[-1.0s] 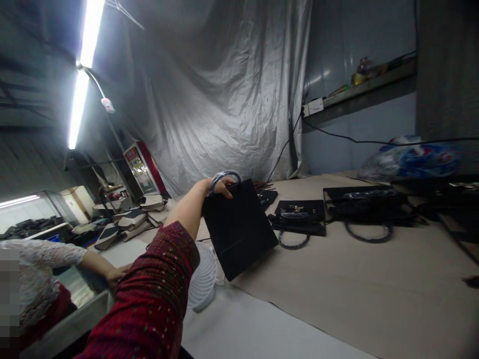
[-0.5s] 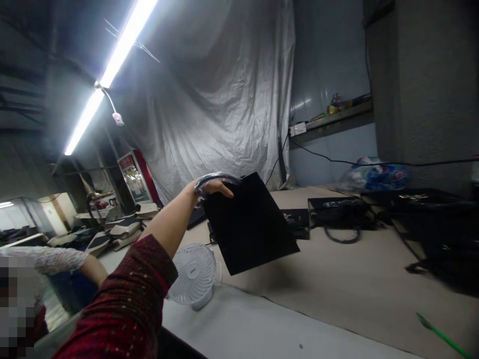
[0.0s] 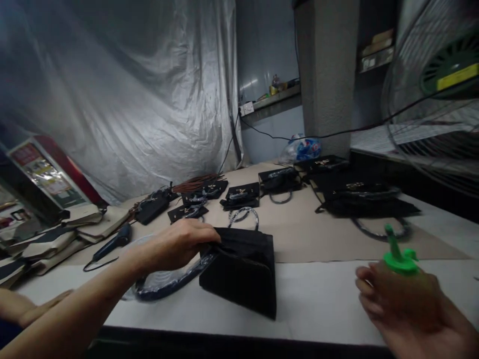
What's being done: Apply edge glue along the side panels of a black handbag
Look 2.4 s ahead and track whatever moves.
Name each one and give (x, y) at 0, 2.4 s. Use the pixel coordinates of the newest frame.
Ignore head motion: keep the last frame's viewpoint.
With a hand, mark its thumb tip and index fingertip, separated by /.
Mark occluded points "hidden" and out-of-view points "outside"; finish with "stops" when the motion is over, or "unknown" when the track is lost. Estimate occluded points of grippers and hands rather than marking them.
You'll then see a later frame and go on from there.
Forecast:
black handbag with plastic-wrapped handles: (238, 269) (249, 279)
glue bottle with green nozzle: (406, 289) (289, 245)
left hand: (210, 242)/(221, 250) (283, 295)/(283, 269)
right hand: (418, 275)/(378, 265) (295, 227)/(287, 226)

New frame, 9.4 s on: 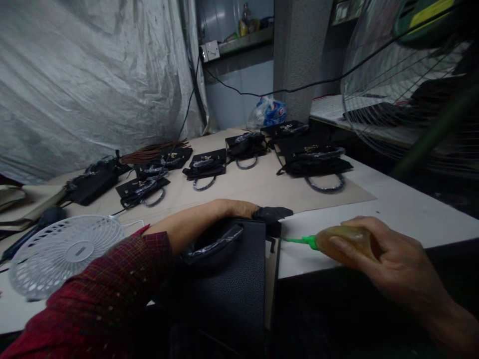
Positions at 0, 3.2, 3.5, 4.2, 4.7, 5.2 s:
black handbag with plastic-wrapped handles: (229, 271) hidden hidden (225, 277) (224, 257) (235, 243)
glue bottle with green nozzle: (344, 244) (339, 330) (343, 335) (341, 281) (376, 288) (417, 296)
right hand: (330, 238)/(337, 234) (336, 328)/(326, 316) (330, 327)/(331, 318) (331, 280)/(332, 269) unknown

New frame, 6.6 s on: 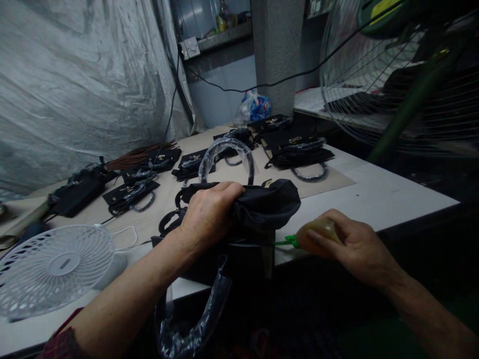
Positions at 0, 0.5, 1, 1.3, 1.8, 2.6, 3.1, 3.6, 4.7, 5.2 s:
black handbag with plastic-wrapped handles: (228, 247) (226, 251) (228, 251) (229, 251) (228, 254) (226, 256) (226, 256) (227, 257) hidden (221, 274)
glue bottle with green nozzle: (317, 238) (312, 236) (318, 237) (316, 233) (319, 250) (318, 247) (323, 261) (323, 249) (339, 286) (347, 285)
right hand: (306, 228)/(315, 232) (304, 234)/(313, 234) (306, 230)/(316, 233) (305, 225)/(317, 229) (309, 243)/(314, 243) (312, 248)/(316, 249) (314, 256)/(316, 256) (317, 245)/(320, 242) (323, 280)/(324, 272) (335, 272)/(336, 263)

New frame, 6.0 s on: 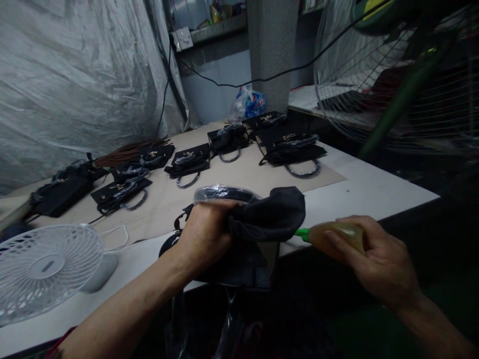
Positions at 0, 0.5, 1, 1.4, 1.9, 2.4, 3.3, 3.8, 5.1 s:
black handbag with plastic-wrapped handles: (232, 251) (232, 254) (233, 255) (232, 254) (232, 254) (232, 260) (230, 264) (229, 266) (235, 267)
glue bottle with green nozzle: (335, 239) (327, 237) (327, 232) (322, 231) (327, 231) (329, 233) (333, 245) (341, 255) (371, 297)
left hand: (231, 223)/(249, 220) (231, 223)/(252, 219) (230, 223)/(251, 217) (231, 222)/(252, 219) (233, 220)/(253, 220) (232, 227)/(251, 228) (234, 228)/(250, 232) (235, 232)/(250, 238) (235, 240)/(254, 244)
right hand: (329, 231)/(336, 229) (316, 229)/(322, 230) (316, 225)/(324, 225) (314, 227)/(320, 226) (318, 224)/(325, 223) (317, 227)/(327, 229) (322, 239)/(326, 236) (331, 250)/(333, 243) (346, 279)/(345, 264)

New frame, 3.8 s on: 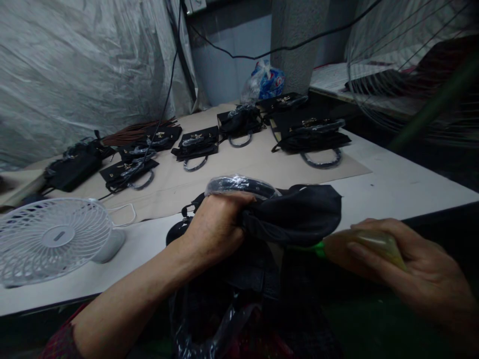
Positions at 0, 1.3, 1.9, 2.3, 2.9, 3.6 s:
glue bottle with green nozzle: (361, 252) (392, 299) (387, 304) (383, 316) (398, 339) (367, 294)
left hand: (244, 219)/(261, 227) (244, 227)/(265, 233) (243, 233)/(264, 226) (242, 234)/(260, 233) (241, 234)/(262, 232) (242, 233)/(250, 243)
right hand: (351, 246)/(351, 239) (364, 278)/(363, 261) (363, 289)/(359, 269) (361, 299)/(355, 274) (366, 315)/(356, 281) (355, 284)/(355, 271)

